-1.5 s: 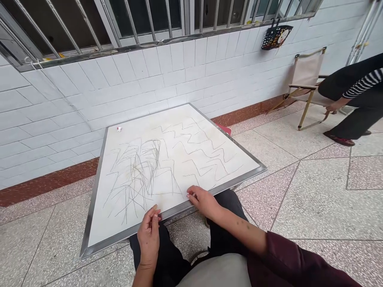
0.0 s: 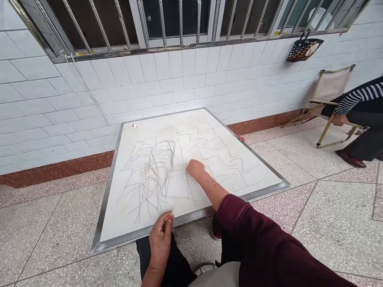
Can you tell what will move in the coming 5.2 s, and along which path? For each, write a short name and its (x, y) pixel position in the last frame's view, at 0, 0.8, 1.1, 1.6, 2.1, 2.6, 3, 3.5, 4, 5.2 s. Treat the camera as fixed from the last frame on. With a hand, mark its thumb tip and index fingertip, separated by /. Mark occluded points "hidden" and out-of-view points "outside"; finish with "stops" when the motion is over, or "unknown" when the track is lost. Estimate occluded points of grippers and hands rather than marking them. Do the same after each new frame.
thin bent wire: hidden (185, 161) (185, 156) (190, 165) (180, 194) (183, 200) (187, 201) (192, 200) (194, 204) (207, 217)
left hand: (171, 219)/(171, 213) (170, 220)/(171, 213) (171, 221)/(171, 213) (167, 216)/(166, 209) (176, 191)/(175, 184) (173, 191)/(174, 183) (184, 196)/(181, 187) (193, 203)/(188, 191) (193, 202)/(187, 191) (190, 203)/(188, 191)
right hand: (186, 171)/(189, 168) (187, 161)/(185, 159) (189, 157)/(185, 155) (193, 162)/(190, 163) (185, 196)/(182, 196) (188, 199)/(186, 201) (192, 202)/(188, 204) (196, 202)/(193, 205) (198, 207)/(196, 207) (204, 207)/(201, 209)

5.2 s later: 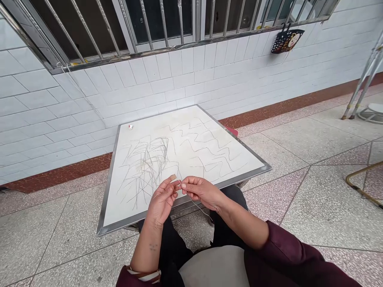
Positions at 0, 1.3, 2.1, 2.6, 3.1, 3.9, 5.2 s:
left hand: (173, 185)/(173, 176) (176, 185)/(171, 177) (176, 186)/(171, 177) (179, 188)/(174, 178) (172, 183)/(164, 174) (185, 190)/(174, 177) (190, 196)/(184, 182)
right hand: (182, 184)/(181, 188) (180, 197)/(180, 201) (183, 198)/(184, 199) (183, 200)/(183, 204) (183, 197)/(185, 200) (185, 188)/(186, 193) (193, 189)/(192, 190)

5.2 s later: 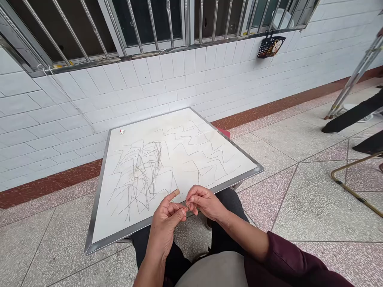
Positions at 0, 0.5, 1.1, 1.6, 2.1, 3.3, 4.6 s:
thin bent wire: (186, 208) (186, 208) (190, 204) (192, 207) (194, 206) (183, 204) (180, 209)
left hand: (185, 206)/(179, 191) (185, 206)/(178, 190) (186, 208)/(179, 191) (187, 210)/(181, 193) (190, 211)/(184, 193) (185, 209)/(183, 198) (170, 218)/(165, 196)
right hand: (189, 198)/(187, 199) (189, 196)/(188, 199) (194, 197)/(194, 198) (198, 202)/(197, 203) (200, 202)/(198, 206) (182, 191)/(180, 192) (185, 200)/(184, 203)

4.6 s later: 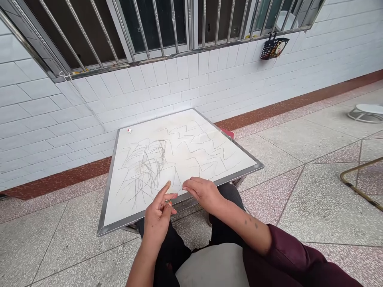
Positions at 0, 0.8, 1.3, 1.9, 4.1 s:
thin bent wire: (181, 195) (181, 194) (199, 170) (196, 195) (184, 150)
left hand: (172, 201)/(168, 183) (166, 197)/(164, 185) (166, 202)/(165, 194) (193, 196)/(191, 190) (151, 197)/(151, 191)
right hand: (185, 188)/(185, 190) (186, 191)/(184, 196) (195, 163)/(198, 165) (186, 172)/(189, 175) (184, 152)/(185, 152)

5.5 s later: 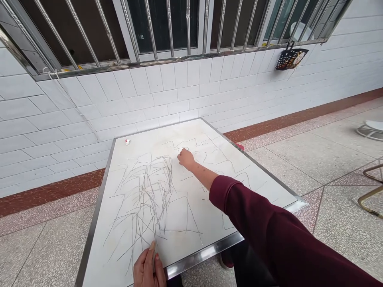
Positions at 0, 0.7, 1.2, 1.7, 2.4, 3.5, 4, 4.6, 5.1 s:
thin bent wire: (178, 158) (194, 250) outside outside outside outside outside outside outside
left hand: (155, 256)/(153, 243) (176, 239)/(174, 224) (188, 271)/(183, 251) outside/(206, 281) outside/(201, 285) outside/(205, 281) outside/(213, 283) outside/(221, 284) outside/(208, 273)
right hand: (175, 158)/(177, 156) (192, 239)/(193, 237) outside outside outside outside outside outside outside

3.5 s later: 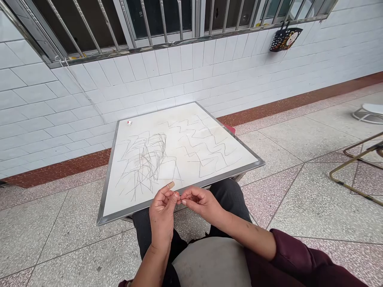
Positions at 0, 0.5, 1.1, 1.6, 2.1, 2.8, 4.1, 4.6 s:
thin bent wire: (180, 199) (181, 201) (185, 201) (185, 199) (180, 201) (180, 200) (185, 195) (188, 196)
left hand: (177, 193)/(173, 184) (181, 196)/(177, 187) (184, 197)/(181, 187) (179, 193)/(176, 185) (177, 192)/(173, 185) (177, 191)/(175, 189) (184, 194)/(177, 181) (187, 197)/(179, 182)
right hand: (182, 202)/(181, 202) (185, 204)/(183, 207) (187, 202)/(186, 206) (191, 206)/(189, 195) (183, 207)/(180, 203) (184, 202)/(181, 204) (189, 188)/(189, 191) (193, 185)/(193, 188)

